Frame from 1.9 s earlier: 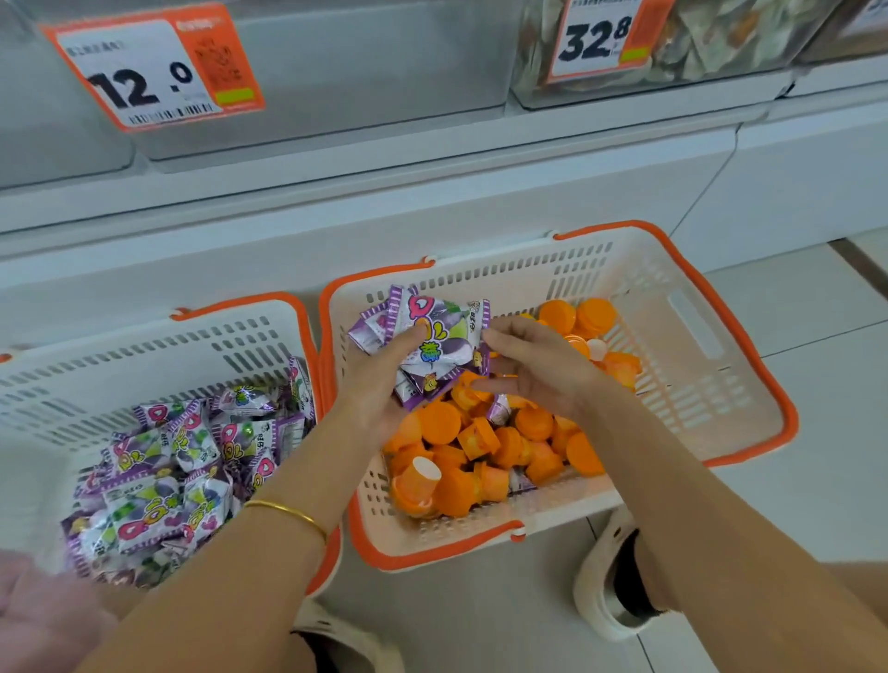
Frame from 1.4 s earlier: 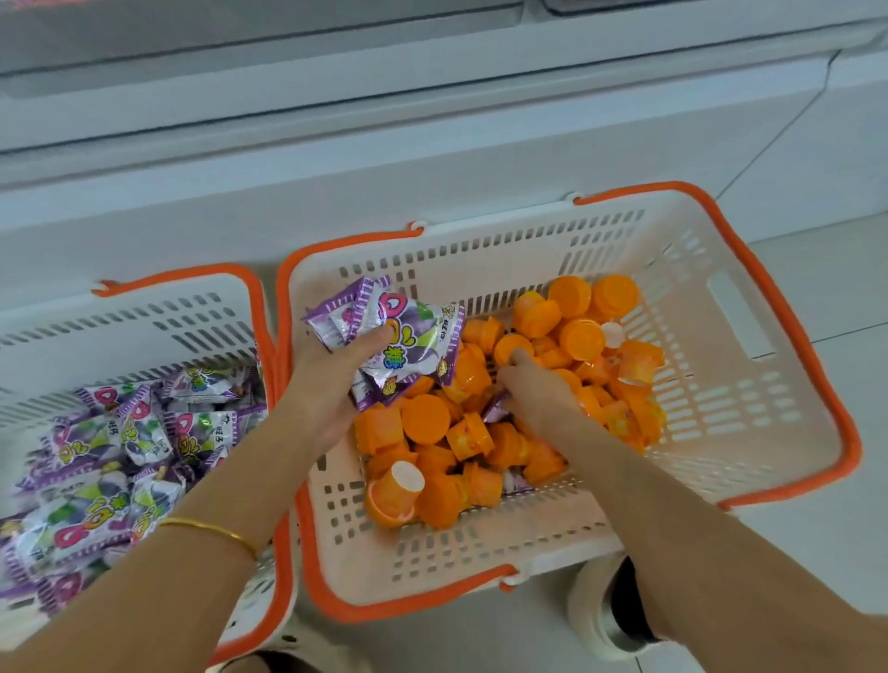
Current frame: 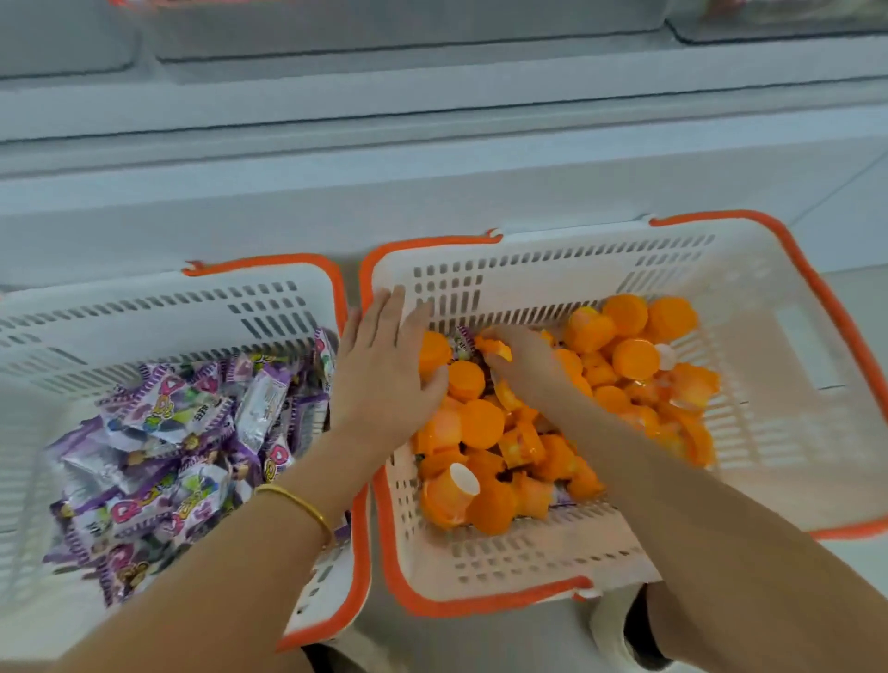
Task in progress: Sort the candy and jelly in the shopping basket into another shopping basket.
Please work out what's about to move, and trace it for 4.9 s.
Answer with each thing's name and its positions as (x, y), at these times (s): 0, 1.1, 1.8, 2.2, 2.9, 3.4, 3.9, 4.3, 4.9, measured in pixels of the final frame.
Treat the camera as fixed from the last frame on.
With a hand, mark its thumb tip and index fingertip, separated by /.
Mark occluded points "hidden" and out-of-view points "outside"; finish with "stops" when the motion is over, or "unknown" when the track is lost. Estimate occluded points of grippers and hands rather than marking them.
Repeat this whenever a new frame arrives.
purple candy packet: (465, 344) (450, 346) (408, 302) (408, 301) (412, 298) (482, 372) (403, 314) (409, 306) (401, 307)
purple candy packet: hidden hidden (445, 356) (431, 351) (535, 299) (524, 350) (432, 281) (437, 279) (413, 267)
left hand: (440, 365)/(420, 311) (448, 352)/(421, 335) (392, 313)/(374, 299) (391, 315)/(374, 299) (399, 311)/(381, 300) (507, 340)/(490, 336) (434, 320)/(409, 280) (441, 316)/(421, 272) (425, 307)/(409, 270)
right hand: (488, 348)/(482, 325) (472, 296)/(460, 318) (525, 327)/(547, 305) (418, 364)/(454, 336) (529, 322)/(533, 313) (506, 345)/(502, 322) (463, 427)/(447, 391) (527, 360)/(549, 326) (438, 411)/(450, 405)

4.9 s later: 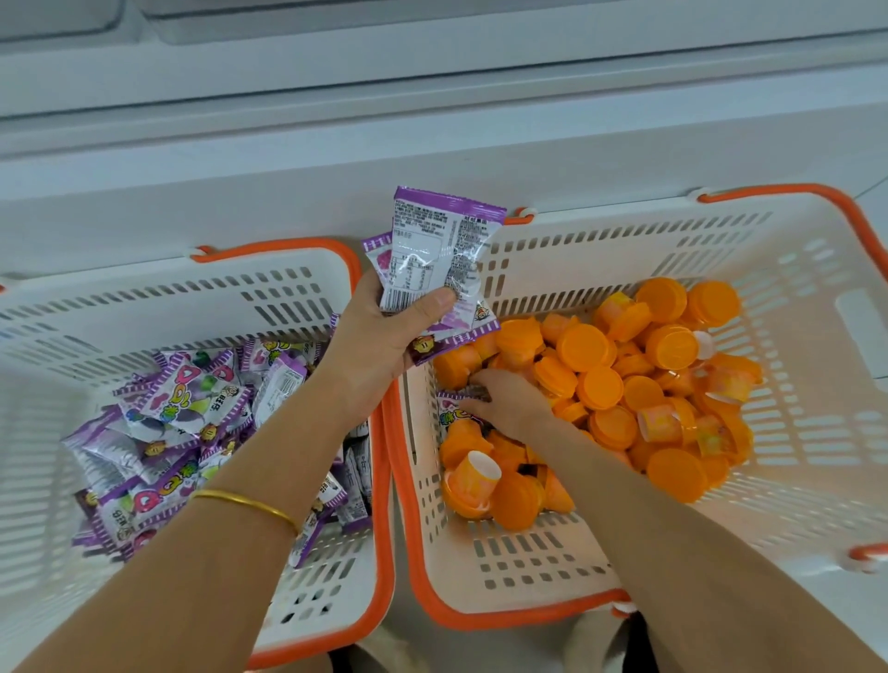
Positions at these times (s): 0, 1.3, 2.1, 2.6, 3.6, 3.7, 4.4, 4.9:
purple candy packet: (423, 298) (491, 356) (435, 337) hidden hidden hidden hidden hidden
purple candy packet: (438, 257) (455, 291) (394, 259) (169, 412) (254, 369) stops
purple candy packet: (458, 409) (609, 502) (485, 509) hidden hidden hidden hidden hidden
purple candy packet: hidden (558, 335) (508, 350) hidden hidden hidden hidden hidden
orange jelly cup: hidden hidden hidden hidden (472, 507) (474, 504) (597, 403) (614, 383)
left hand: (450, 298)/(431, 256) (495, 337)/(524, 327) (431, 321)/(447, 303) (269, 384)/(147, 378) (456, 403)/(448, 344) (453, 403)/(448, 344) (459, 400)/(467, 348) (531, 472)/(536, 418)
right hand: (459, 401)/(470, 394) (585, 321)/(586, 356) (545, 302)/(493, 321) (490, 316)/(457, 338) (463, 525)/(462, 461) (460, 521)/(467, 467) (591, 372)/(591, 375) (613, 412)/(607, 392)

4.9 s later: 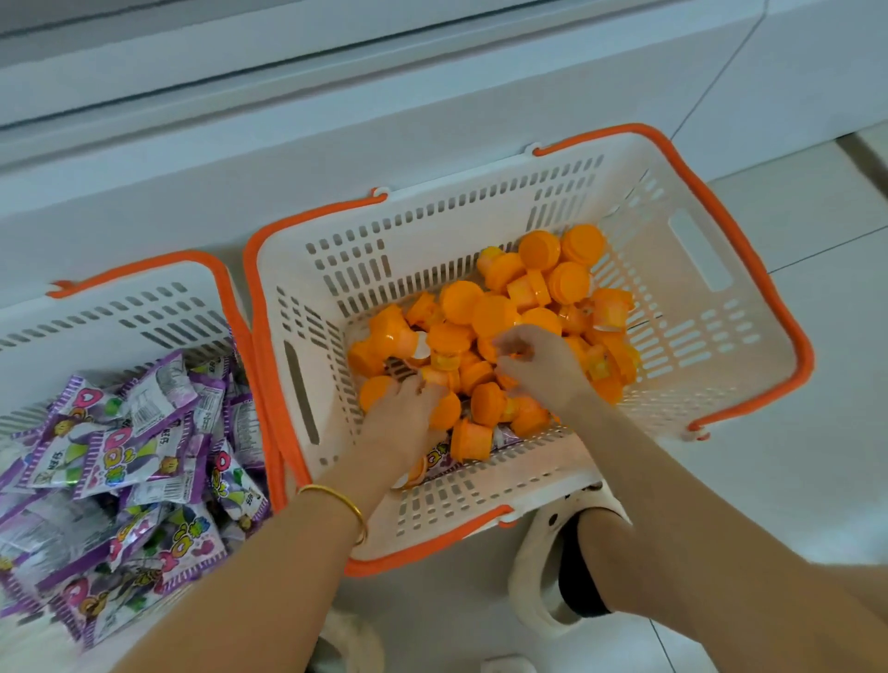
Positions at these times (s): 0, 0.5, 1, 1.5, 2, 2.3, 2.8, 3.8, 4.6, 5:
purple candy packet: hidden hidden (480, 411) (480, 411) (468, 406) (478, 411) (504, 382) (500, 388) (529, 369) (472, 325)
purple candy packet: (438, 455) (438, 455) (438, 455) (438, 455) (438, 455) (438, 455) (437, 443) (446, 446) (470, 441) (381, 380)
orange jelly cup: (487, 404) (487, 406) (561, 305) (575, 322) (575, 322) (575, 322) (575, 322) (575, 322) (575, 322) hidden
left hand: (444, 430)/(443, 381) (436, 388)/(420, 347) (430, 388)/(428, 377) (441, 415)/(420, 401) (434, 425)/(418, 415) (435, 431)/(432, 408) (435, 440)/(425, 416) (442, 446)/(420, 428) (473, 439)/(452, 413) (383, 340)/(334, 310)
right hand: (501, 358)/(493, 342) (499, 419)/(475, 384) (533, 320)/(560, 286) (461, 404)/(482, 403) (467, 405)/(485, 410) (480, 400)/(489, 404) (514, 370)/(511, 371) (510, 372)/(506, 374) (541, 353)/(538, 355) (495, 299)/(487, 305)

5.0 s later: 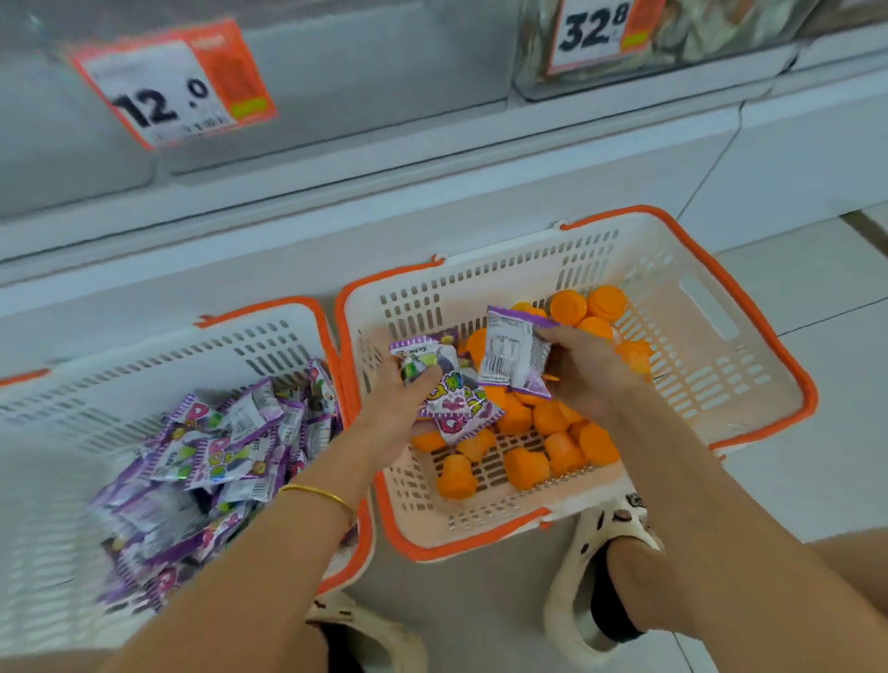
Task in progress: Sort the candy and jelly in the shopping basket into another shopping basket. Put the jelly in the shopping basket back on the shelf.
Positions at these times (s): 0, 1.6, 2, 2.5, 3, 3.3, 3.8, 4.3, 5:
white shopping basket with orange rim: (173, 472) (173, 472) (173, 472) (173, 472) (146, 489) (128, 499) (10, 542) (14, 382) (14, 382)
clear plastic shelf bin: (312, 62) (312, 62) (312, 62) (312, 62) (312, 62) (312, 62) (312, 62) (312, 62) outside
left hand: (443, 363)/(401, 343) (539, 348)/(543, 311) (519, 382)/(524, 346) (411, 348)/(405, 326) (337, 379)/(320, 356) (333, 381)/(317, 356) (245, 415)/(236, 364) (229, 372)/(221, 325) (225, 37)/(226, 49)
right hand: (532, 334)/(525, 338) (541, 405)/(549, 353) (532, 432)/(531, 372) (531, 404)/(520, 355) (436, 388)/(437, 338) (408, 378)/(414, 327) (387, 374)/(398, 329) (386, 372)/(391, 322) (312, 37)/(319, 6)

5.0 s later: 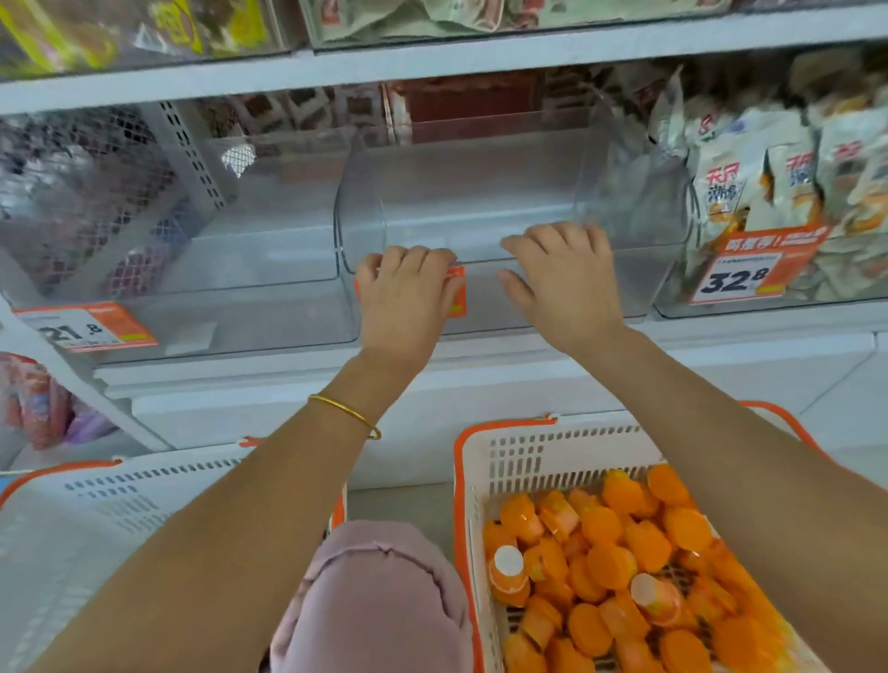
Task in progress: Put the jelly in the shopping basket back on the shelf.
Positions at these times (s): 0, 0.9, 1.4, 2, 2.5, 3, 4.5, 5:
clear plastic shelf bin: (506, 222) (512, 252) (494, 266) stops
orange jelly cup: hidden hidden (520, 509) (529, 506) (576, 434) (444, 250) (398, 345) (398, 345)
orange jelly cup: hidden hidden hidden (572, 505) (623, 449) (566, 239) hidden (463, 335)
left hand: (453, 274)/(444, 270) (461, 324)/(461, 302) (530, 469)/(538, 443) (527, 472)/(532, 444) (600, 425)/(588, 423) (444, 223)/(440, 216) (546, 247)/(549, 244) (595, 480)/(596, 447)
right hand: (508, 272)/(515, 250) (520, 309)/(533, 297) (528, 511)/(532, 475) (518, 517)/(540, 493) (580, 472)/(588, 412) (572, 240)/(569, 219) (675, 341)/(658, 326) unknown

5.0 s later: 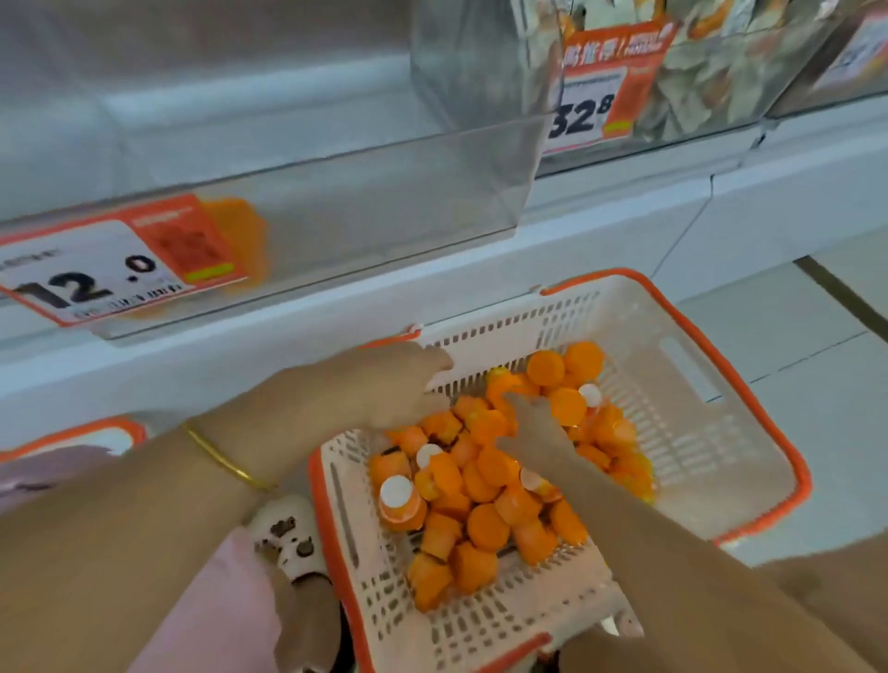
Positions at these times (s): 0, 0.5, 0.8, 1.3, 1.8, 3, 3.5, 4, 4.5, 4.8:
orange jelly cup: hidden hidden hidden (483, 313) (264, 7) (314, 221) stops
orange jelly cup: hidden (491, 425) (494, 419) (538, 368) (463, 173) (394, 198) stops
left hand: (455, 394)/(457, 355) (438, 390)/(443, 358) (440, 389)/(462, 355) (503, 350)/(521, 292) outside (318, 126)/(340, 174) (499, 341)/(513, 338) (506, 388)/(507, 344) (497, 376)/(501, 374) (497, 394)/(490, 365)

